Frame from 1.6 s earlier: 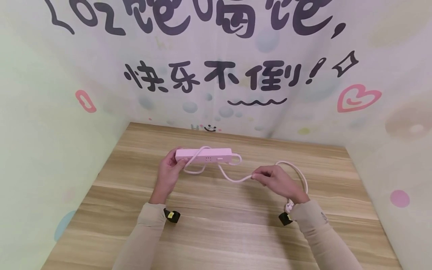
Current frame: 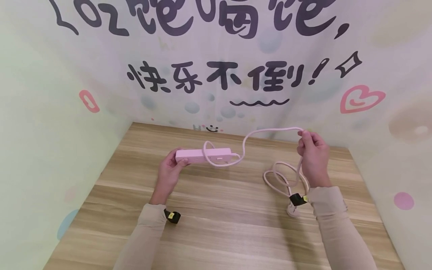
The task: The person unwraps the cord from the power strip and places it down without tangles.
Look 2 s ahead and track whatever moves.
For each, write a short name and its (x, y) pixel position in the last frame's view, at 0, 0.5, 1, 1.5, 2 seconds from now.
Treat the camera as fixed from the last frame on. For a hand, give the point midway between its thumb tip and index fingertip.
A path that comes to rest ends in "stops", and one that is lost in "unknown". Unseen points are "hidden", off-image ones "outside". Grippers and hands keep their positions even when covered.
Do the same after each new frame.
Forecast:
pink power strip with cord: (203, 156) (197, 155) (190, 155) (187, 159) (193, 163)
left hand: (186, 154) (181, 154) (174, 156) (172, 161) (175, 164)
right hand: (299, 132) (311, 141) (312, 153) (308, 163) (301, 172)

